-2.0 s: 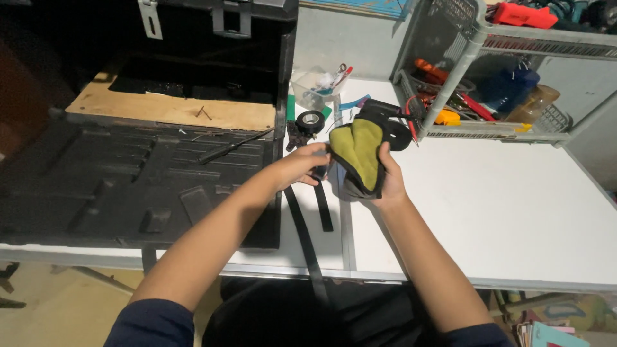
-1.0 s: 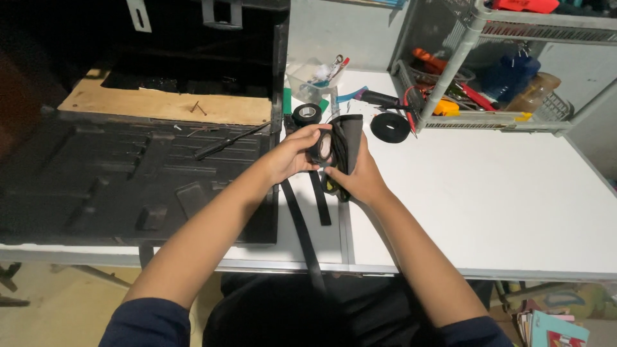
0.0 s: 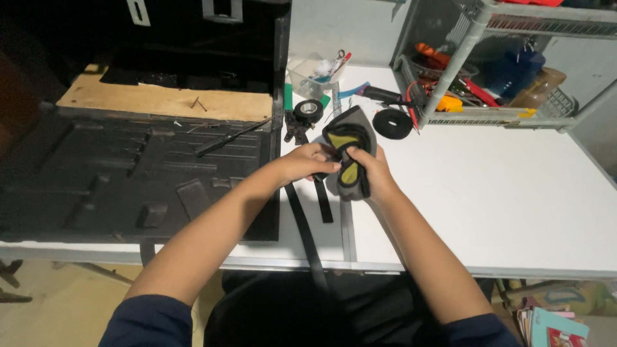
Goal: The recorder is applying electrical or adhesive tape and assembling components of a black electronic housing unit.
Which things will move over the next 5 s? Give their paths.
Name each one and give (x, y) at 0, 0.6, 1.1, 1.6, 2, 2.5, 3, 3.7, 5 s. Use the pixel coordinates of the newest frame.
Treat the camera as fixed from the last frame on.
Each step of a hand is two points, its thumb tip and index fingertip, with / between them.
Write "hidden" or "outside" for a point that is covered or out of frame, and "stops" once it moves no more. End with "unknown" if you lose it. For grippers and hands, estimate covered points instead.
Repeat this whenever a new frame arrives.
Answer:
thin black tape roll: (325, 164) (324, 162) (325, 160) (315, 152) stops
left hand: (338, 169)/(333, 155) (339, 159)/(334, 159) (332, 151)/(334, 146) (318, 146)/(331, 138) (321, 147)/(331, 135) (321, 142)/(327, 135) (317, 137)/(321, 132) stops
right hand: (352, 148)/(347, 137) (353, 144)/(345, 141) (343, 149)/(341, 143) (348, 146)/(346, 140) (353, 143)/(351, 136) (342, 150)/(348, 133) (336, 156)/(355, 120) (335, 158)/(347, 124) (340, 160)/(340, 153)

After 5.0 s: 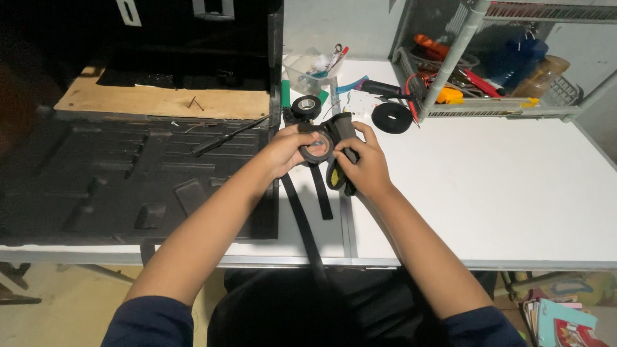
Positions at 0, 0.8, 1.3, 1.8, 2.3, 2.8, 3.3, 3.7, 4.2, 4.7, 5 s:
green and gray cloth: (341, 149) (341, 154) (340, 152) (340, 151) (342, 149) (354, 149) (378, 145) (366, 156) (341, 155) (336, 146) (341, 144)
left hand: (314, 133)/(319, 132) (333, 141)/(323, 140) (327, 130)/(327, 145) (323, 127)/(322, 143) (326, 129)/(327, 138) (306, 124)/(324, 135) (309, 124)/(324, 131) (313, 138)/(326, 135) (324, 140)/(334, 136) (308, 124)/(326, 133) (307, 124)/(329, 130)
right hand: (338, 156)/(339, 149) (337, 160)/(341, 155) (338, 156)/(342, 151) (339, 157)/(344, 152) (339, 151)/(343, 147) (373, 131)/(373, 125) (395, 141)/(375, 119) (386, 153)/(365, 127) (359, 150)/(358, 127) (329, 162)/(335, 132) (335, 164)/(340, 126)

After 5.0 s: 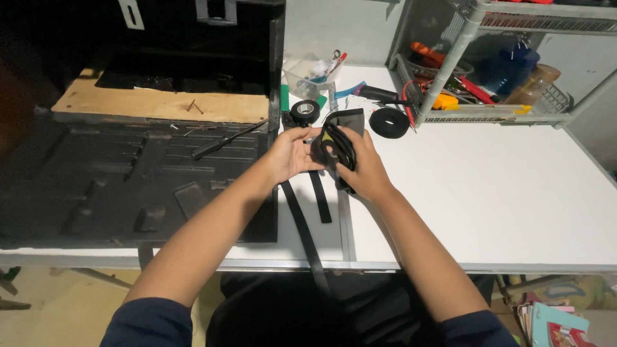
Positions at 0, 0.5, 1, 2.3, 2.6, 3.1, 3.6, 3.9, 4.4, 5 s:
green and gray cloth: (342, 146) (343, 144) (344, 144) (363, 162) (397, 150) (452, 165) (445, 161) (419, 165) (414, 160) (403, 91)
thin black tape roll: (319, 150) (315, 145) (317, 147) (346, 147) (368, 152) (429, 156) (424, 158) (395, 167) (390, 166) (382, 163)
black velcro strap roll: (389, 122) (389, 122) (389, 122) (389, 122) (389, 122) (389, 122) (389, 122) (389, 122) (389, 122) (378, 112)
left hand: (307, 126)/(329, 132) (305, 124)/(323, 122) (313, 131)/(327, 126) (334, 161)/(337, 132) (371, 173)/(372, 150) (426, 169)/(424, 140) (401, 171)/(404, 137) (389, 181)/(395, 138) (371, 143)/(377, 127) (384, 119)/(385, 103)
right hand: (336, 166)/(341, 127) (351, 162)/(336, 137) (356, 159)/(346, 149) (355, 140)/(354, 138) (379, 143)/(384, 135) (442, 145)/(443, 145) (436, 148)/(440, 146) (407, 155)/(411, 150) (402, 153)/(405, 146) (395, 100)/(406, 86)

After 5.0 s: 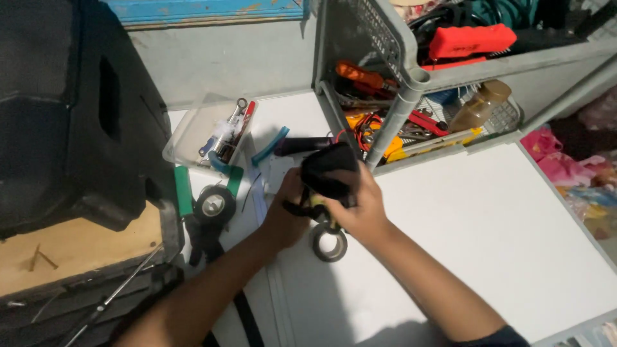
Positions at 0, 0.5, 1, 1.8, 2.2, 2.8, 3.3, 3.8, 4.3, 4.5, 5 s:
green and gray cloth: (331, 179) (323, 176) (324, 177) (313, 181) (328, 175) (330, 171) (325, 173) (324, 173) (327, 172) (317, 186) (322, 177)
black velcro strap roll: (309, 188) (294, 181) (299, 188) (284, 171) (276, 167) (287, 159) (297, 152) (297, 153) (259, 139) (281, 151) (277, 162)
left hand: (316, 201)/(314, 179) (295, 180)/(292, 172) (286, 166)/(295, 179) (261, 151)/(278, 156) (249, 150)/(267, 161) (250, 151)/(279, 151) (282, 156)/(297, 147) (309, 193)/(294, 149) (274, 151)/(268, 142) (287, 167)/(270, 148) (267, 178)/(281, 162)
right hand: (323, 194)/(334, 172) (298, 215)/(325, 167) (322, 181)/(335, 155) (321, 197)/(316, 187) (338, 180)/(336, 166) (333, 173)/(337, 158) (323, 171)/(331, 150) (317, 175)/(324, 157) (329, 176)/(339, 164) (320, 198)/(324, 185) (332, 165)/(337, 150)

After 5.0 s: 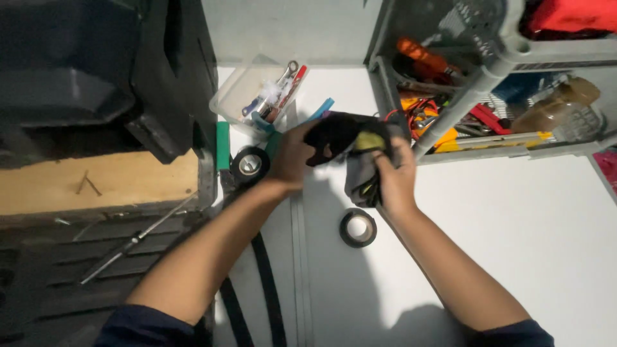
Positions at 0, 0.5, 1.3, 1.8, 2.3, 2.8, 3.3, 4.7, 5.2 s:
green and gray cloth: (369, 162) (374, 186) (374, 186) (374, 186) (358, 177) (358, 183) (358, 178) (362, 181) (348, 199)
black velcro strap roll: (329, 139) (423, 101) outside outside hidden hidden hidden hidden hidden
thick black tape roll: (250, 164) (250, 164) (250, 164) (250, 164) (250, 164) (250, 164) (248, 159) (290, 166) (302, 190)
left hand: (316, 152)/(331, 139) (391, 139)/(408, 95) outside outside (317, 190)/(321, 171) (313, 202)/(309, 197) (277, 179)/(261, 146) (295, 172)/(310, 166) (312, 196)/(324, 153)
right hand: (383, 151)/(390, 136) (462, 113)/(474, 76) outside outside (348, 205)/(355, 187) (345, 245)/(344, 215) (326, 229)/(340, 183) (371, 149)/(365, 145) (354, 162)/(334, 169)

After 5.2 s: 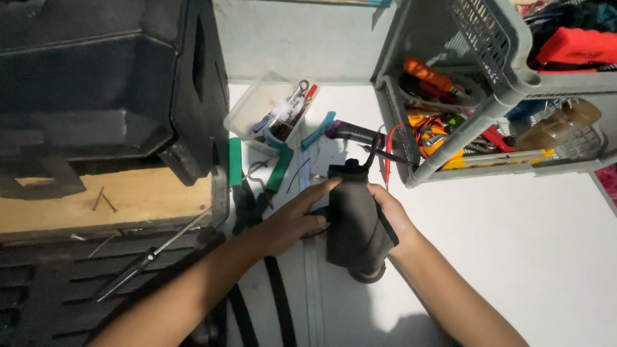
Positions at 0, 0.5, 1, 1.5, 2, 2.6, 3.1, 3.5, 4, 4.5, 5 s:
green and gray cloth: (357, 222) (352, 229) (341, 204) (337, 203) (328, 204) (340, 195) (312, 218) (325, 215) (365, 189) (348, 201) (349, 199)
thick black tape roll: (317, 222) (312, 226) (310, 214) (304, 213) (303, 206) (298, 195) (302, 194) (293, 195) (309, 201) (315, 211) (324, 227)
left hand: (324, 221)/(335, 177) (323, 217)/(324, 168) (305, 198)/(314, 166) (295, 199)/(319, 162) (305, 186)/(323, 177) (282, 169)/(315, 174) (282, 167)/(320, 176) (275, 168)/(310, 173) (299, 178)/(320, 183) (328, 220)/(320, 195) (341, 233)/(327, 203)
right hand: (364, 186)/(344, 192) (361, 193)/(333, 197) (358, 206)/(361, 167) (332, 221)/(347, 180) (330, 223)/(346, 180) (349, 225)/(354, 206) (329, 251)/(311, 220) (345, 249)/(329, 224) (375, 195)/(370, 168) (362, 212)/(356, 186) (358, 209)/(353, 181)

